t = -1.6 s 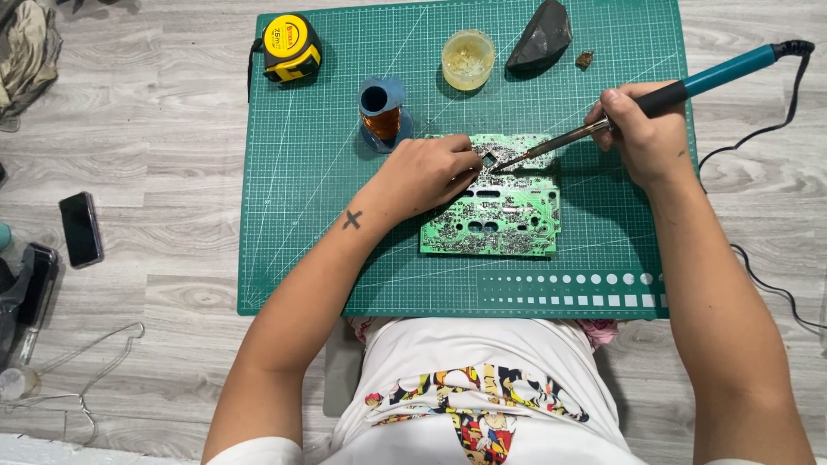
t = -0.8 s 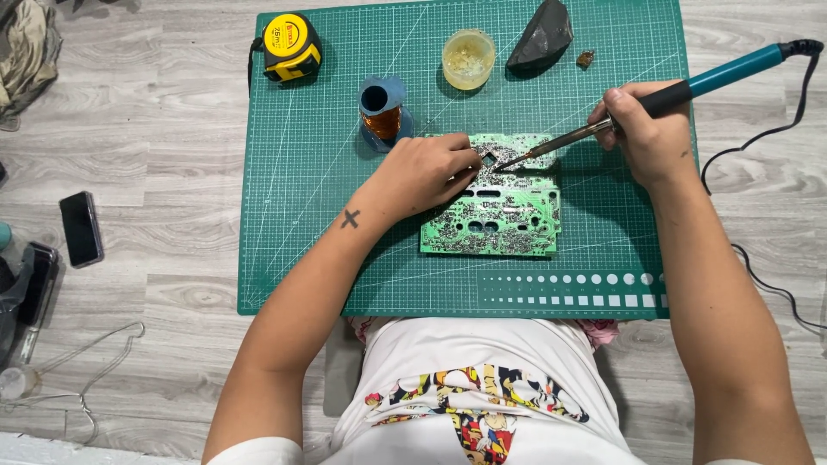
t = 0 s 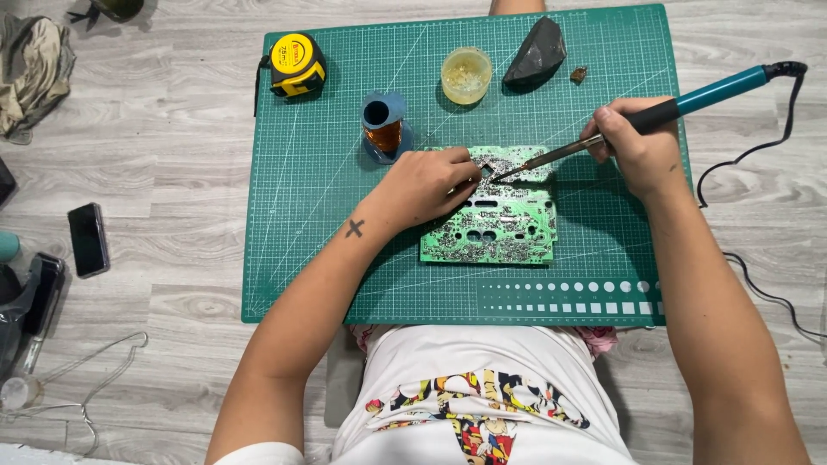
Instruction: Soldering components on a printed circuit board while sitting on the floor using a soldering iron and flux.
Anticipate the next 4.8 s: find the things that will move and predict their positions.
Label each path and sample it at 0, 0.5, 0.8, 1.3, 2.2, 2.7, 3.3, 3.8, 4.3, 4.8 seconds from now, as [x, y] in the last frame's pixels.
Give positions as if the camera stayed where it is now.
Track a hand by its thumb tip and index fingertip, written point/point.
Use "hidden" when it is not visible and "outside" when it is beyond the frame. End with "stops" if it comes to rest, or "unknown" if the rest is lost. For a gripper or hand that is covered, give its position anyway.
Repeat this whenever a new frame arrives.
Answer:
teal and black soldering iron: [631, 125] [617, 117] [595, 120] [596, 112] [573, 149] [573, 149] [573, 149] [573, 149] [559, 135] [590, 100]
left hand: [471, 181]/[469, 177] [475, 166]/[474, 160] [467, 155]/[481, 136] [448, 142]/[481, 120] [446, 151]/[455, 101] [456, 171]/[470, 144] [447, 185]/[491, 142] [407, 124]/[411, 75] [453, 170]/[449, 163] [444, 145]/[443, 143]
right hand: [599, 112]/[587, 133] [598, 93]/[579, 120] [587, 106]/[587, 163] [540, 126]/[545, 141] [356, 211]/[355, 202] [334, 216]/[333, 216] [346, 256]/[318, 220] [557, 116]/[539, 105] [569, 150]/[557, 115] [586, 106]/[580, 78]

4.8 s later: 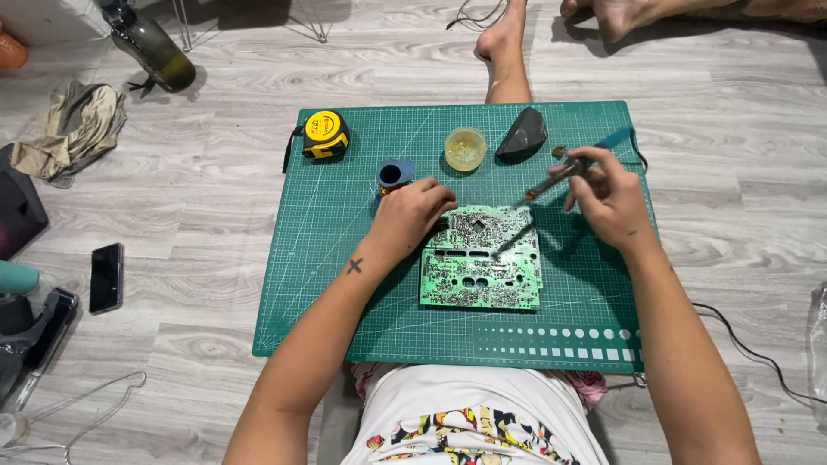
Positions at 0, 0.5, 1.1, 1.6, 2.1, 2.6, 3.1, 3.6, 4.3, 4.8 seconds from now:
teal and black soldering iron: [572, 169] [588, 160] [570, 180] [587, 184] stops
left hand: [451, 202]/[450, 200] [456, 209]/[467, 204] [460, 216]/[463, 213] [455, 220]/[453, 216] [461, 222]/[457, 220] [462, 220]/[455, 220] [465, 221]/[458, 220] [465, 222]/[457, 222] [470, 217]/[464, 219] [481, 213]/[474, 220]
right hand: [570, 175]/[564, 153] [608, 146]/[619, 133] [559, 188]/[560, 176] [566, 177]/[569, 180] [569, 181]/[565, 188] [570, 181]/[568, 189] [572, 181]/[568, 189] [577, 177]/[571, 187] [571, 179]/[565, 188] [570, 179]/[567, 186]

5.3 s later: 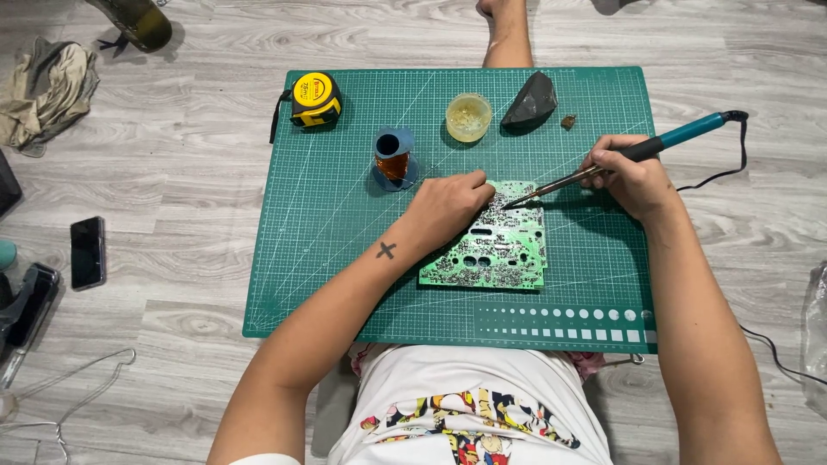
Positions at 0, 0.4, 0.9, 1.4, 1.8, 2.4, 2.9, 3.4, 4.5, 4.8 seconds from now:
teal and black soldering iron: [616, 160] [616, 162] [615, 161] [612, 163] [604, 164] [605, 166] [595, 165] [567, 157] [541, 158] [541, 158]
left hand: [489, 187]/[478, 198] [490, 192]/[475, 198] [482, 188]/[479, 194] [477, 190]/[473, 197] [475, 200]/[472, 200] [470, 195]/[466, 191] [465, 180]/[461, 183] [468, 183]/[470, 182] [491, 204]/[483, 203] [489, 205]/[485, 203]
right hand: [595, 151]/[593, 163] [592, 152]/[591, 164] [591, 152]/[586, 163] [589, 154]/[583, 163] [580, 159]/[575, 164] [582, 159]/[578, 167] [570, 158]/[567, 165] [571, 146]/[559, 157] [497, 208]/[495, 207] [502, 204]/[498, 205]

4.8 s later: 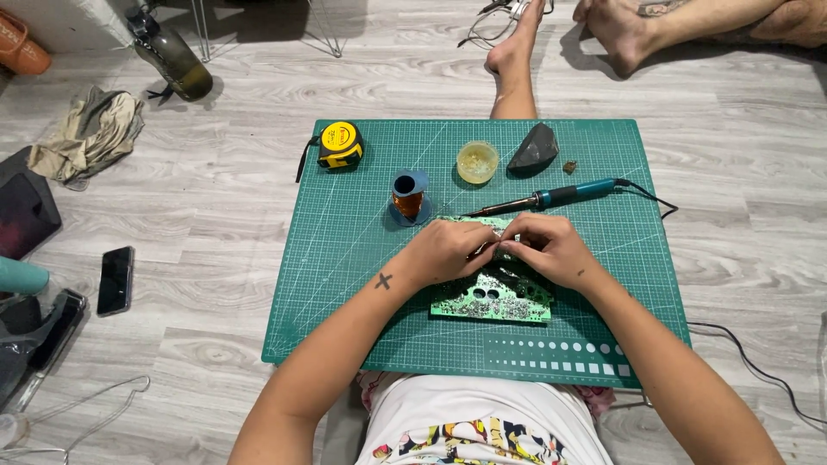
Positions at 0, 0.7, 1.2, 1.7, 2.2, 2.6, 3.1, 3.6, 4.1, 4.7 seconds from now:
left hand: [494, 244]/[491, 242] [488, 240]/[494, 243] [480, 232]/[481, 235] [494, 244]/[494, 242] [491, 238]/[490, 241] [480, 224]/[477, 228] [487, 243]/[488, 239] [483, 250]/[502, 236] [485, 257]/[502, 249] [482, 244]/[494, 235]
right hand: [507, 243]/[503, 244] [508, 248]/[502, 251] [515, 245]/[510, 247] [509, 245]/[505, 244] [510, 248]/[504, 246] [499, 269]/[496, 266] [506, 247]/[499, 241] [507, 240]/[504, 239] [511, 228]/[509, 227] [505, 239]/[502, 237]

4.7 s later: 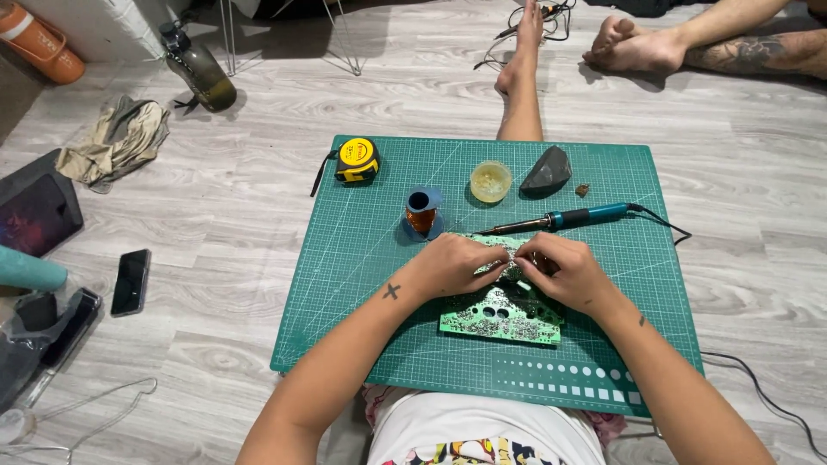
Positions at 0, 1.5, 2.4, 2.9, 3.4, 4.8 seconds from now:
teal and black soldering iron: [553, 221] [553, 221] [553, 221] [553, 221] [556, 219] [608, 214]
left hand: [497, 263]/[509, 255] [491, 250]/[492, 250] [506, 255]/[512, 260] [497, 253]/[503, 256] [488, 253]/[489, 253] [482, 255]/[474, 255]
right hand: [521, 259]/[517, 256] [526, 251]/[523, 239] [524, 261]/[520, 245] [545, 241]/[534, 230] [571, 232]/[568, 209] [642, 185]/[655, 181]

